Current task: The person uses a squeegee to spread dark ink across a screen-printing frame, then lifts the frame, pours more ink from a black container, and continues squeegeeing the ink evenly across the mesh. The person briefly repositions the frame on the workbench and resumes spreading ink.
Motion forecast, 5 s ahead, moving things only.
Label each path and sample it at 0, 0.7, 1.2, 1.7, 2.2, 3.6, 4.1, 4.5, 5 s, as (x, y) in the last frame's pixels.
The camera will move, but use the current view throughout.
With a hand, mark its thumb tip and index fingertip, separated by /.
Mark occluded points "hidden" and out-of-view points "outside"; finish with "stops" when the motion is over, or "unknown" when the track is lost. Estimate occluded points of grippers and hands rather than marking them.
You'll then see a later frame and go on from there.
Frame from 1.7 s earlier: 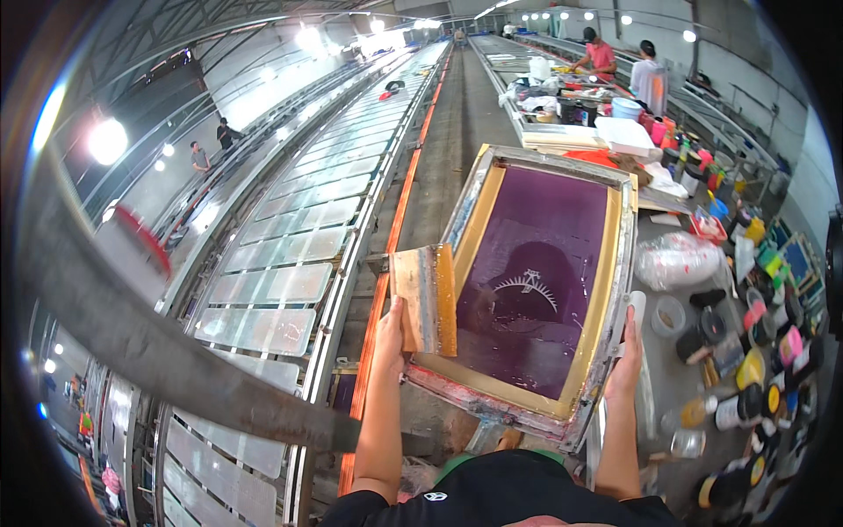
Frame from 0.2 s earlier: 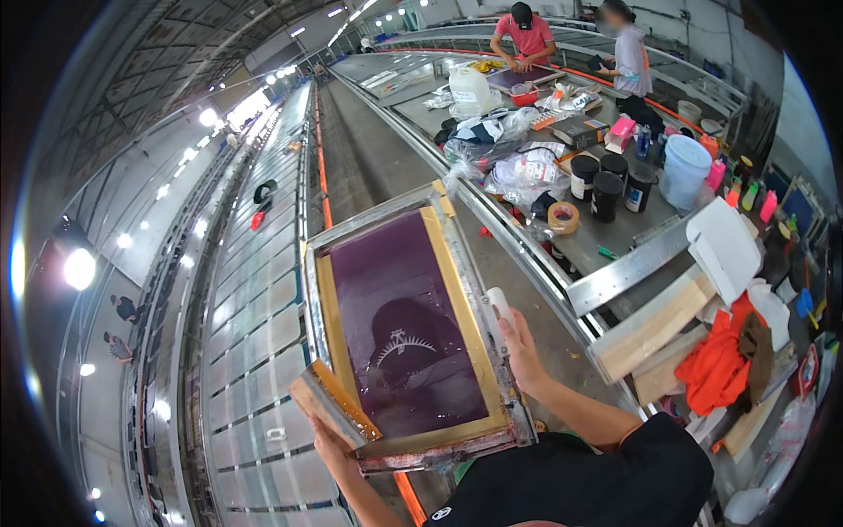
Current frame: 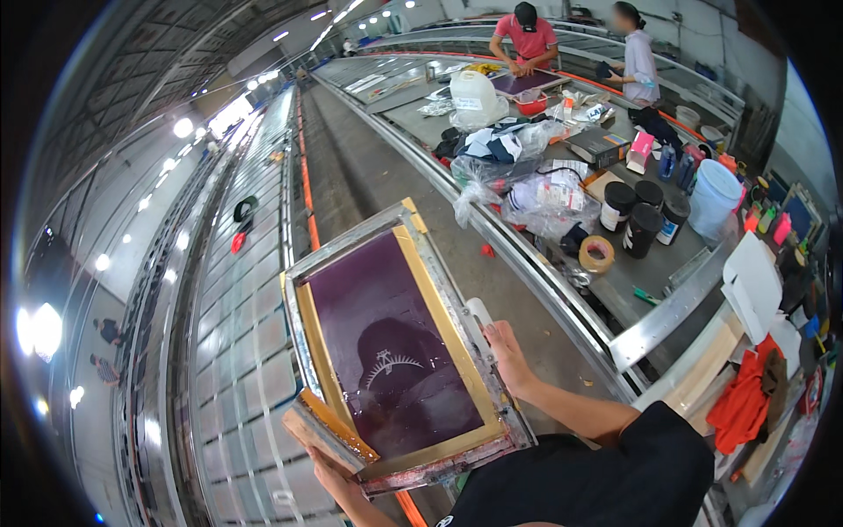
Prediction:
purple mesh screen-printing frame: (395, 349) (347, 186) (330, 163) (326, 138) (316, 124) (313, 111) (312, 104) (315, 101) (319, 96)
wooden squeegee with orange blade: (329, 432) (288, 242) (290, 211) (287, 174) (283, 151) (290, 128) (289, 120) (293, 113) (296, 107)
left hand: (307, 447)/(318, 433) (269, 246)/(278, 250) (276, 207)/(280, 216) (277, 170)/(279, 179) (276, 149)/(278, 158) (285, 125)/(286, 132) (285, 116)/(284, 123) (290, 110)/(289, 116) (295, 105)/(294, 109)
right hand: (490, 327)/(483, 332) (396, 179)/(391, 187) (364, 148)/(360, 154) (350, 125)/(348, 130) (339, 116)/(337, 120) (328, 102)/(326, 106) (325, 96)/(324, 98) (326, 94)/(325, 96) (328, 90)/(330, 91)

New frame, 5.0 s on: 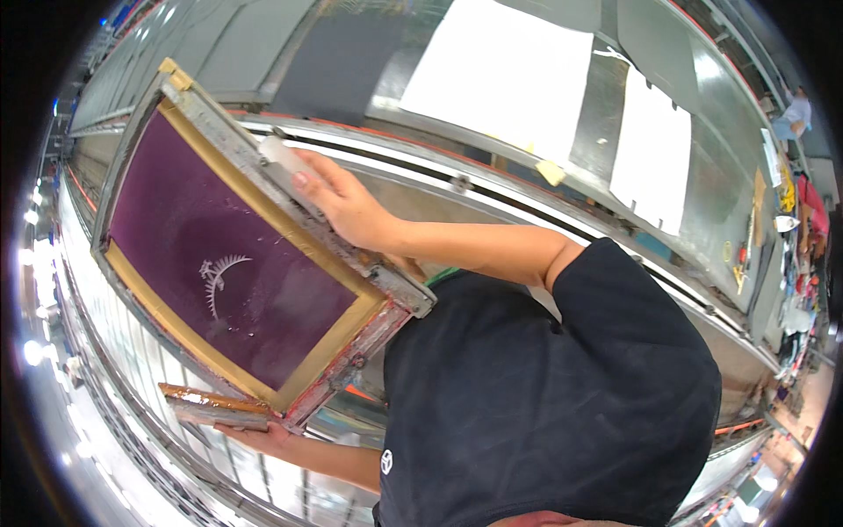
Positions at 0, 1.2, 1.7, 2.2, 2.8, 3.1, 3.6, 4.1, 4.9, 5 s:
purple mesh screen-printing frame: (230, 253) (350, 42) (335, 40) (340, 40) (339, 45) stops
wooden squeegee with orange blade: (215, 407) (284, 67) (265, 67) (306, 14) (287, 76) (336, 72) (325, 66) (301, 88) (331, 81) (310, 77)
left hand: (218, 427)/(215, 413) (263, 71)/(283, 79) (250, 70)/(264, 76) (301, 33)/(298, 24) (289, 92)/(285, 86) (335, 86)/(333, 82) (317, 85)/(321, 71) (284, 110)/(289, 95) (323, 98)/(322, 94) (304, 97)/(302, 95)
right hand: (302, 181)/(293, 160) (440, 36)/(443, 37) (423, 47)/(427, 47) (410, 41)/(419, 38) (409, 43)/(418, 42) (407, 40)/(417, 40) (409, 38)/(417, 41) (417, 40)/(423, 44) stops

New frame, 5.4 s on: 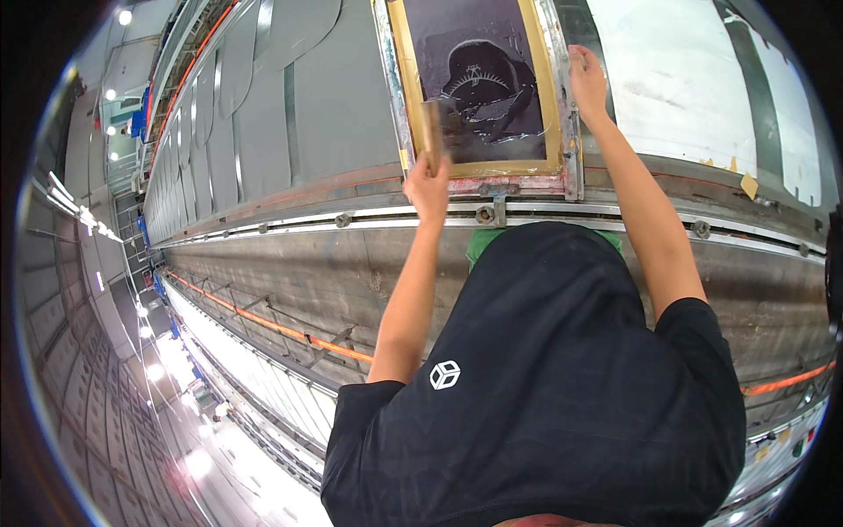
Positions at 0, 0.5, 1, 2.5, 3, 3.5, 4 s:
wooden squeegee with orange blade: (436, 136) (455, 124) (392, 117) stops
left hand: (446, 159)/(436, 155) (446, 145)/(437, 141) (375, 114)/(388, 124) (409, 166)/(412, 170) (410, 167)/(412, 170) (410, 168)/(413, 173) (379, 116)/(393, 131)

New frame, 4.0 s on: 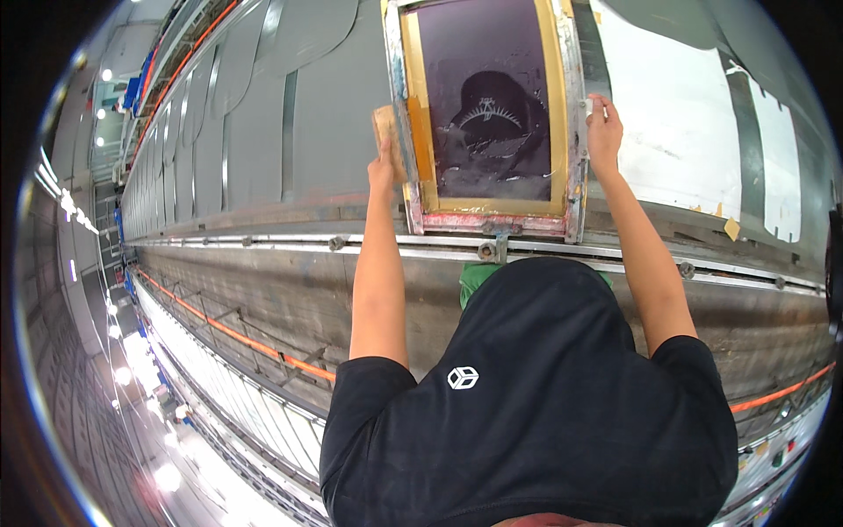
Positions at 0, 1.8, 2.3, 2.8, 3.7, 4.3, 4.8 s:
purple mesh screen-printing frame: (486, 105) hidden hidden (407, 61) (491, 112) stops
wooden squeegee with orange blade: (399, 142) hidden hidden (191, 96) (411, 149) (508, 199) (523, 195)
left hand: (384, 139)/(394, 155) (86, 165)/(122, 167) (88, 167)/(121, 165) (180, 104)/(206, 100) (389, 150)/(406, 155) (475, 205)/(489, 190) (494, 172)/(514, 175)

